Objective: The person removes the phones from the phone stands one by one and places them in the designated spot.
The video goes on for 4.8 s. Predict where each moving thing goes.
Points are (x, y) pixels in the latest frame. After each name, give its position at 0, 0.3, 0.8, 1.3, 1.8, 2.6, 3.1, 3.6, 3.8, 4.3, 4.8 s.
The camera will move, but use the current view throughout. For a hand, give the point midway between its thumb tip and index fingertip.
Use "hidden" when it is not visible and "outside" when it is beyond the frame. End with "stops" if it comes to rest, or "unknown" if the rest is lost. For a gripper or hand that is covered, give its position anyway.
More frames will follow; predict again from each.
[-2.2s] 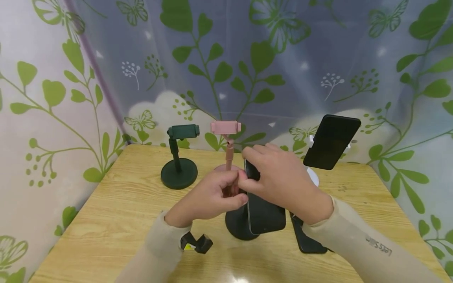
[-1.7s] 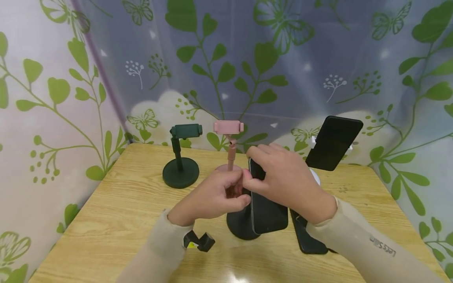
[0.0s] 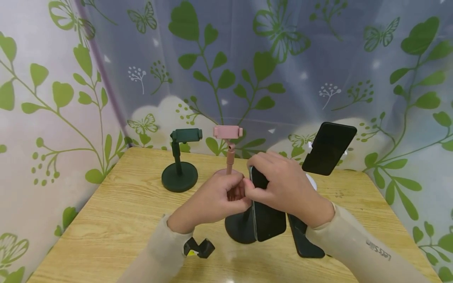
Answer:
black phone with light blue edge: (268, 204) (267, 205) (268, 205) (268, 207) (268, 208) (281, 255) (348, 242) (380, 231) (377, 233) (371, 236) (369, 238)
black phone stand: (242, 219) (242, 219) (243, 219) (243, 219) (243, 219) (247, 214) (250, 212) stops
right hand: (249, 173) (248, 173) (248, 173) (248, 174) (247, 175) (253, 217) (322, 205) (355, 199) (355, 203) (350, 208) (347, 210)

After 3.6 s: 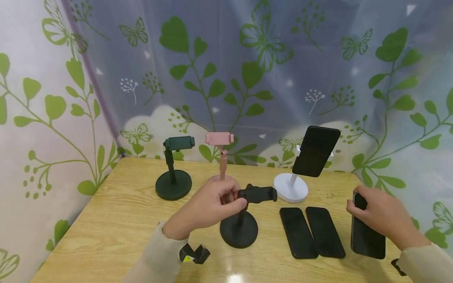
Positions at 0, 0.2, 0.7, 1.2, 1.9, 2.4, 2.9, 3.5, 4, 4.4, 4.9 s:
black phone with light blue edge: (368, 228) (366, 230) (361, 233) (359, 235) (353, 235) (354, 236) (355, 237) (352, 236) (350, 235) (350, 234) (351, 231)
right hand: (344, 198) (344, 202) (340, 208) (337, 210) (329, 210) (327, 211) (333, 212) (329, 211) (328, 208) (299, 188) (269, 184)

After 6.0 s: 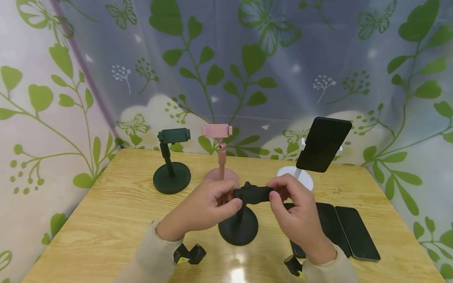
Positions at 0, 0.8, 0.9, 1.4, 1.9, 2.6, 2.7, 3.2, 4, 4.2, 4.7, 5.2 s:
black phone stand: (241, 211) (242, 210) (242, 209) (254, 200) (262, 168) (261, 163) stops
left hand: (238, 199) (242, 201) (243, 201) (251, 185) (260, 153) (260, 147) (259, 146) (260, 149) (288, 172) (296, 165) (303, 141) (304, 141)
right hand: (268, 189) (269, 182) (273, 179) (296, 171) (301, 166) (288, 172) (286, 173) (281, 176) (303, 169) (330, 165) (351, 170) (342, 158)

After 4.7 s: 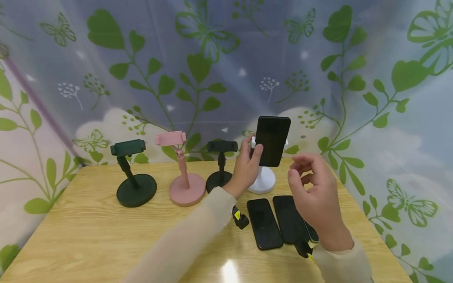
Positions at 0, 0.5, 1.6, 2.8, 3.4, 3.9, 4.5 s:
white phone stand: (260, 169) (259, 171) (214, 202) (199, 213) (197, 217) (194, 220) (192, 221)
large black phone: (271, 141) (271, 142) (199, 155) (208, 190) (205, 193) (199, 197) (199, 197)
left hand: (256, 140) (257, 140) (194, 156) (194, 194) (191, 198) (185, 202) (184, 207)
right hand: (288, 163) (286, 153) unknown

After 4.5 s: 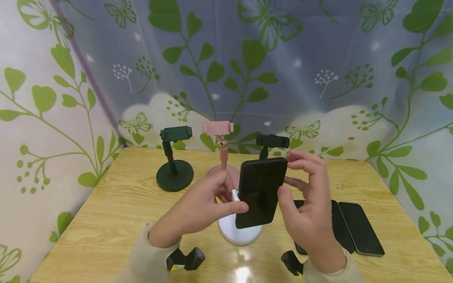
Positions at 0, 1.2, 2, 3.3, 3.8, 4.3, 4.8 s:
right hand: (283, 174) (276, 169) (270, 172) (237, 174) (243, 171) (245, 170) (240, 172)

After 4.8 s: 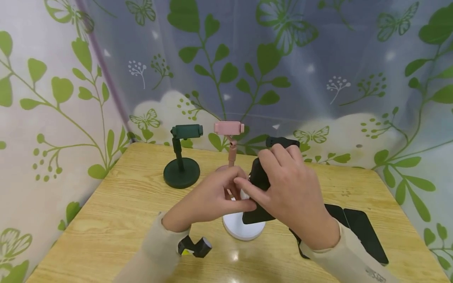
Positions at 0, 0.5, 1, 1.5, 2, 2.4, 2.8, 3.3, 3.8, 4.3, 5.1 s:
white phone stand: (243, 215) (244, 214) (243, 215) (244, 215) (243, 214) (243, 214) (242, 214) (243, 214) (243, 216) (244, 215) (251, 202)
large black phone: (267, 190) (268, 190) (268, 192) (268, 193) (266, 193) (267, 194) (266, 194) (267, 196) (266, 196) (267, 196) (272, 206)
left hand: (251, 195) (252, 195) (245, 198) (245, 199) (241, 196) (240, 195) (241, 194) (243, 193) (245, 195) (246, 194) (247, 188)
right hand: (253, 172) (257, 169) (257, 172) (258, 172) (259, 172) (260, 171) (261, 171) (262, 172) (262, 172) (262, 172) (275, 177)

